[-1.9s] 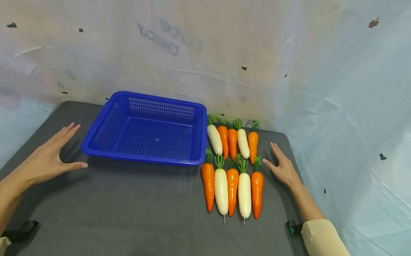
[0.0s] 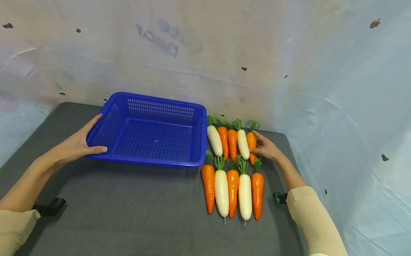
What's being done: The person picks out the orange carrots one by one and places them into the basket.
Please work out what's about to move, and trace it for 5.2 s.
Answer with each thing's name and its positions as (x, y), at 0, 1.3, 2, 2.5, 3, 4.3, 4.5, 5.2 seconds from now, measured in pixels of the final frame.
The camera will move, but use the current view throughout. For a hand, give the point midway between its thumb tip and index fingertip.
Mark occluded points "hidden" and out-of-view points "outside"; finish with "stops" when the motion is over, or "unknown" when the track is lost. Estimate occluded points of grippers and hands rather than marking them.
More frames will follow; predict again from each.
light orange carrot: (252, 145) (257, 138) (250, 132) (240, 129) (225, 126) (185, 119) (179, 120) (158, 122)
right hand: (249, 141) (256, 133) (249, 126) (238, 122) (222, 118) (181, 111) (174, 112) (152, 114)

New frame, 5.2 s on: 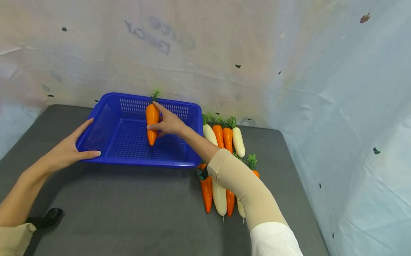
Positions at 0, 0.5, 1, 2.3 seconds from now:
light orange carrot: (152, 122) (137, 126) (131, 132) (122, 138)
right hand: (146, 114) (130, 120) (124, 127) (129, 123)

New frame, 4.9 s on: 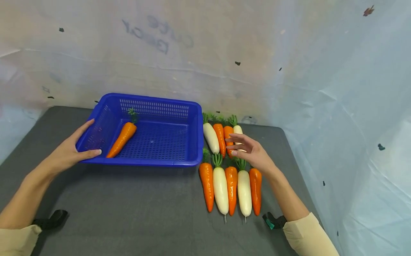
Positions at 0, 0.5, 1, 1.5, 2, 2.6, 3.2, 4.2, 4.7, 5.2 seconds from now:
orange carrot: (256, 189) (256, 189) (256, 189) (256, 189) (256, 190) (258, 186) (259, 175) (233, 149) (216, 138) (195, 132)
right hand: (229, 144) (251, 158) (260, 168) (257, 176) (252, 179) (255, 176) (257, 165) (231, 137) (211, 128) (190, 121)

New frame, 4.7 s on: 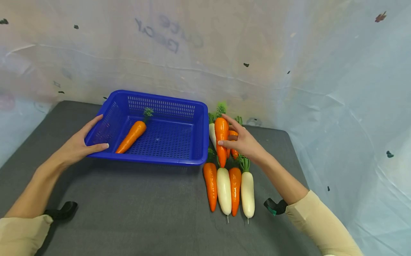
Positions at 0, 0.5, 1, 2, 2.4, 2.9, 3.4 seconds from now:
orange carrot: (222, 139) (201, 132) (189, 131) (160, 134) (149, 135) (145, 136) (146, 137)
right hand: (217, 129) (196, 121) (184, 120) (153, 127) (143, 128) (139, 129) (142, 128)

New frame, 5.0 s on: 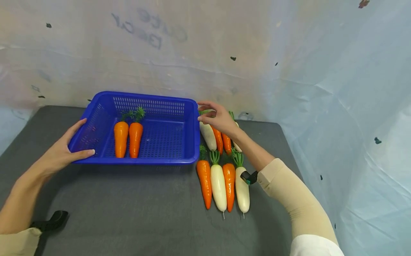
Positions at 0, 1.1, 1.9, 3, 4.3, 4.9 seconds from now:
orange carrot: (227, 143) (227, 143) (225, 137) (226, 134) (194, 114) (171, 121)
white radish: (238, 144) hidden (243, 134) (249, 134) stops
right hand: (195, 111) (221, 127) (221, 131) (222, 127) (189, 105) (164, 111)

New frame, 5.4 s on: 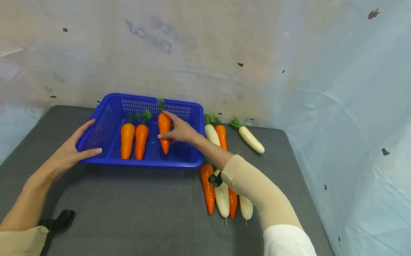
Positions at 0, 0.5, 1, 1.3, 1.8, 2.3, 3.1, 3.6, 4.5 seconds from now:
orange carrot: (164, 132) (156, 138) (151, 141) stops
right hand: (158, 124) (149, 132) (146, 137) (147, 135) (149, 126) (168, 119) (206, 119) (218, 125) (218, 132)

